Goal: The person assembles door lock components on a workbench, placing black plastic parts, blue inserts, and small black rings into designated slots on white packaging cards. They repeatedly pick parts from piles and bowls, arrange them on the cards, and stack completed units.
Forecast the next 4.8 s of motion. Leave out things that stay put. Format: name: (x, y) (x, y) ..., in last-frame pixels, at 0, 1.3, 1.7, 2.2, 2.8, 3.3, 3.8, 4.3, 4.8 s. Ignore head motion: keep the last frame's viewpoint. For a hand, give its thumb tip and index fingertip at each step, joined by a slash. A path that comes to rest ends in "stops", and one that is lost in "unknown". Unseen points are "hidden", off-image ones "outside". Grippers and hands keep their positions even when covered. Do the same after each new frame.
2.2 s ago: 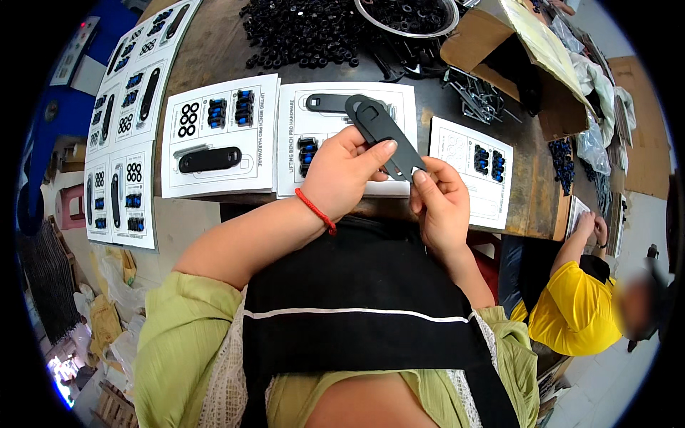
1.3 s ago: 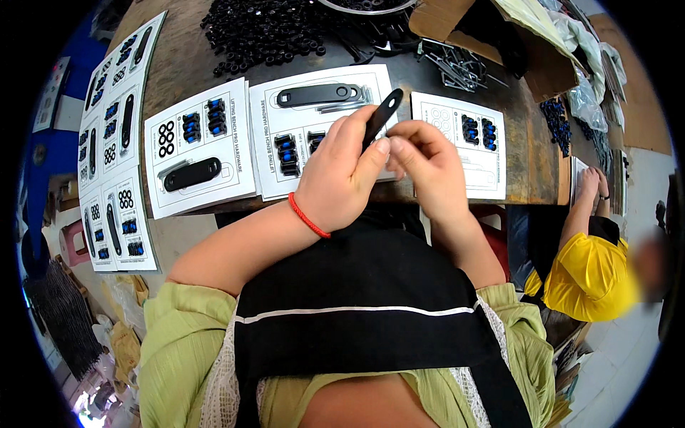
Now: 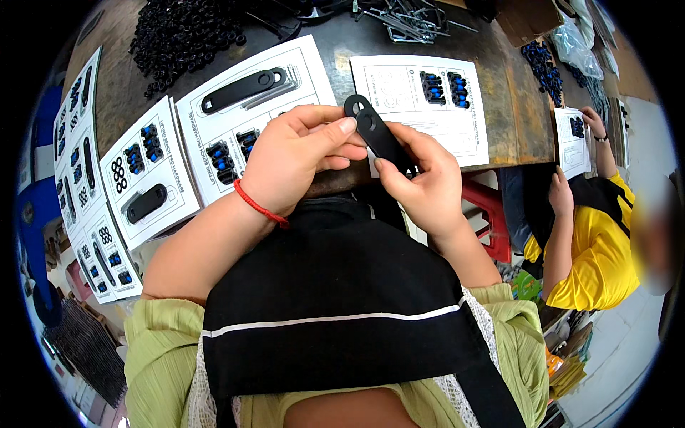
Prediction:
black flat link plate: (385, 141) (430, 143) stops
black flat link plate: (378, 134) (420, 142) stops
silver hex key: hidden hidden hidden hidden (345, 149) (401, 126) stops
left hand: (348, 120)/(350, 119) (345, 175)/(357, 118) (341, 174)/(354, 129) (332, 147)/(331, 114) (342, 171)/(334, 190) (345, 177)/(339, 161) (344, 181)/(341, 162) (339, 182)/(337, 164) (338, 183)/(336, 164)
right hand: (379, 166)/(387, 130) (441, 154)/(432, 131) (446, 130)/(438, 109) (444, 42)/(444, 34) (365, 160)/(356, 140) (431, 127)/(429, 120) (427, 41)/(427, 32) (444, 40)/(437, 26) (442, 43)/(436, 24)

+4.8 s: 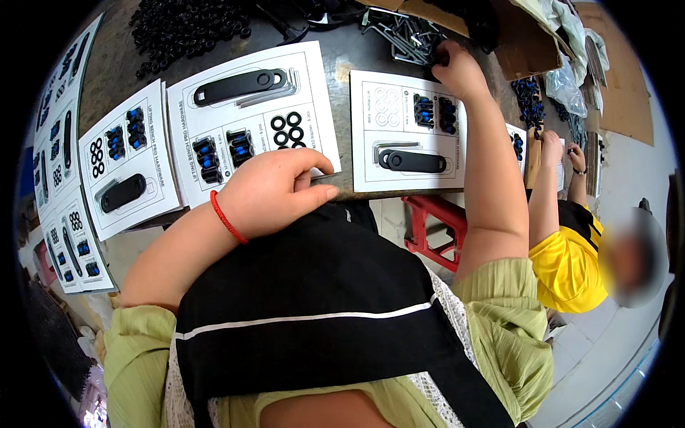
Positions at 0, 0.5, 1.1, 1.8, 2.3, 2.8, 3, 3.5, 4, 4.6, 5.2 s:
silver hex key: (437, 59) (440, 92) (377, 134) (386, 144) (391, 142) stops
black ring washer: hidden hidden hidden hidden hidden hidden hidden hidden (410, 15) (383, 97) (383, 97)
black ring washer: hidden hidden hidden hidden hidden hidden hidden hidden (412, 43) (395, 106) (393, 100)
left hand: (325, 195)/(322, 175) (323, 191)/(322, 174) (322, 192)/(321, 174) (327, 194)/(325, 177) (228, 128)/(220, 131) outside outside outside (399, 12)/(396, 10) (367, 65)/(375, 56) outside
right hand: (437, 67)/(436, 47) (459, 83)/(453, 73) (397, 126)/(394, 119) (412, 149)/(407, 144) (511, 132)/(511, 134) (461, 128)/(465, 138) (458, 131)/(462, 138) (456, 134)/(460, 138) (421, 53)/(420, 47) (405, 110)/(410, 111) (420, 117)/(426, 112)

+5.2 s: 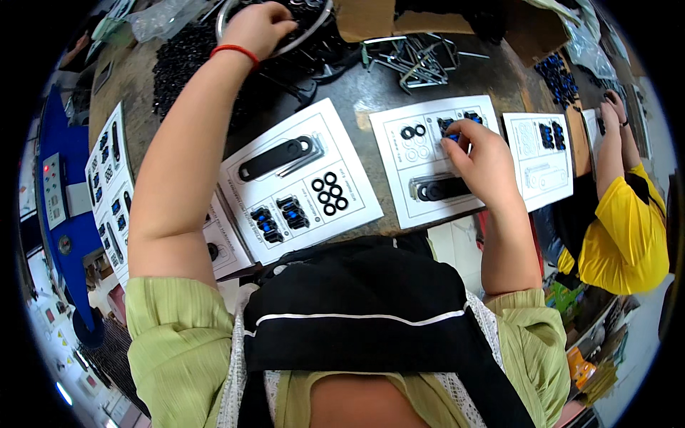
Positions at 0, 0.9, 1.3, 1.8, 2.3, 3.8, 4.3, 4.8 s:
left hand: (294, 24)/(286, 22) (400, 140)/(392, 133) (398, 129)/(395, 124) (400, 137)/(396, 125) (402, 137)/(397, 132) (274, 20)/(267, 17) (277, 18)/(273, 12) (415, 96)/(409, 83)
right hand: (447, 143)/(452, 134) (431, 141)/(425, 135) stops

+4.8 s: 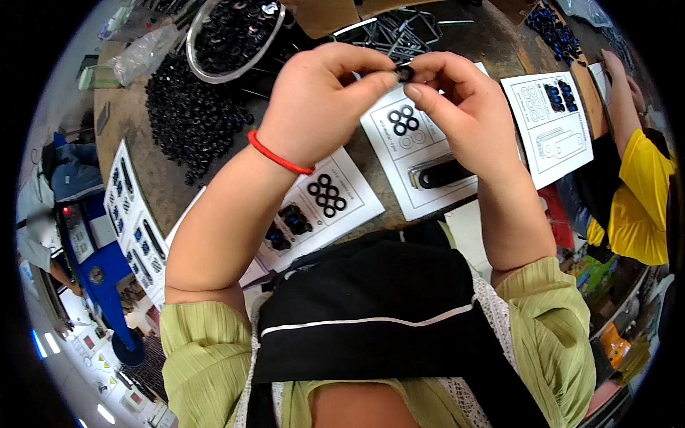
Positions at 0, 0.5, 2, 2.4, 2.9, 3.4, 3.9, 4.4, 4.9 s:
black flat link plate: hidden hidden (460, 168) (463, 171) (466, 167) (369, 182) (314, 219) (306, 219) (307, 217)
black flat link plate: hidden hidden (450, 172) (453, 174) (456, 169) (359, 187) (307, 223) (299, 223) (299, 221)
white hardware card with blue bolts: hidden hidden (440, 143) (445, 143) (448, 131) (350, 143) (301, 187) (295, 189) (295, 184)
silver hex key: hidden hidden (432, 164) (433, 166) (431, 160) (321, 193) (271, 230) (262, 231) (259, 232)
silver hex key: hidden hidden (430, 161) (431, 163) (428, 156) (317, 190) (268, 228) (259, 229) (257, 229)
black ring washer: (395, 116) (395, 116) (392, 117) (394, 116) (393, 102) (280, 137) (241, 187) stops
black ring washer: (407, 110) (407, 110) (406, 110) (408, 110) (409, 97) (294, 125) (251, 179) (246, 181) (245, 181)
black ring washer: (399, 128) hidden (399, 127) (402, 128) (401, 115) (291, 147) (251, 195) (244, 197) (243, 199)
black ring washer: (412, 124) (412, 124) (411, 123) (414, 124) (414, 111) (302, 140) (257, 189) (252, 191) (251, 191)
black ring washer: (400, 74) (408, 148) (404, 142) (406, 143) (405, 132) (295, 166) (255, 208) (248, 210) (249, 210)
black ring washer: (407, 74) (422, 139) (416, 137) (418, 138) (419, 127) (309, 156) (264, 200) (258, 203) (257, 202)
left hand: (384, 80)/(378, 68) (408, 156)/(405, 143) (403, 189)/(402, 163) (397, 170)/(405, 155) (385, 176)/(389, 139) (276, 230)/(281, 181) (238, 259)/(248, 223) (240, 260)/(245, 228) (250, 257)/(249, 226)
right hand: (413, 93)/(412, 77) (430, 141)/(434, 136) (505, 128)/(508, 110) (508, 125)/(512, 107) (520, 120)/(522, 101) (436, 109)/(439, 82) (367, 150)/(370, 119) (361, 155)/(364, 123) (357, 161)/(360, 128)

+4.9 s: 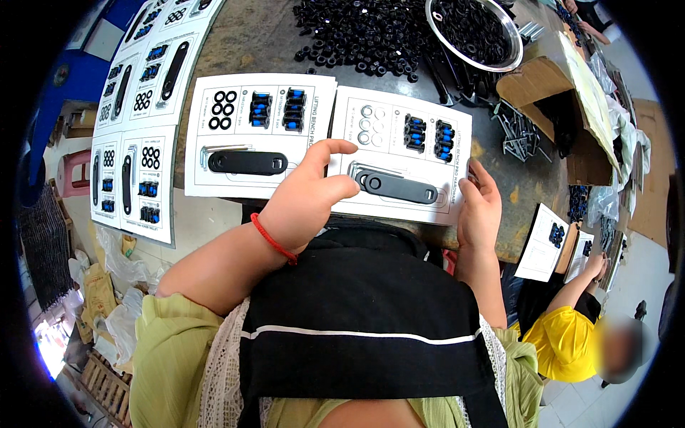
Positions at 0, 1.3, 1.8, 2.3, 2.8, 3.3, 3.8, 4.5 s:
white hardware card with blue bolts: (542, 244) (535, 242) (530, 231) (499, 212) stops
left hand: (351, 184)/(352, 152) (393, 231)/(408, 198) (415, 236)/(429, 209) (407, 240)/(419, 215) unknown
right hand: (461, 181)/(467, 160) (557, 254)/(561, 255) (548, 251)/(551, 249) (520, 227)/(530, 223) (537, 195)/(548, 189) (561, 125)/(561, 127) (557, 133)/(561, 132) (578, 167)/(576, 166)

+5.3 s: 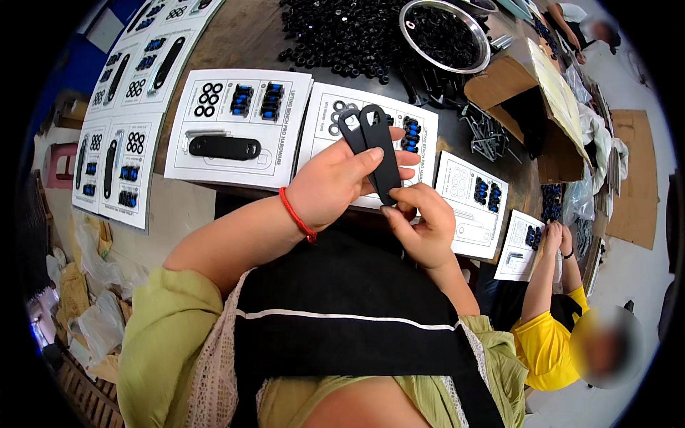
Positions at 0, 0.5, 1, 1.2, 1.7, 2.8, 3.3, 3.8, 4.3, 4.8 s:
black flat link plate: (380, 153) (398, 211) (385, 214) (378, 226) (403, 220) (476, 226) stops
black flat link plate: (361, 148) (374, 202) (370, 228) (365, 233) (393, 221) (469, 224) stops
silver hex key: hidden hidden hidden hidden hidden hidden (494, 157) (469, 213) (463, 208) (469, 212)
left hand: (380, 148)/(400, 137) (388, 185)/(399, 213) (389, 231)/(397, 241) (384, 240)/(395, 248) (390, 218)/(383, 232) (416, 249)/(414, 240) (415, 242)/(413, 233) stops
right hand: (388, 210)/(393, 196) (432, 190)/(427, 177) (423, 199)/(408, 180) (421, 210)/(397, 184) (422, 238)/(419, 211) (486, 221)/(490, 209) (492, 159)/(494, 152) (453, 202)/(460, 208) (463, 208)/(463, 203) (489, 179)/(489, 171)

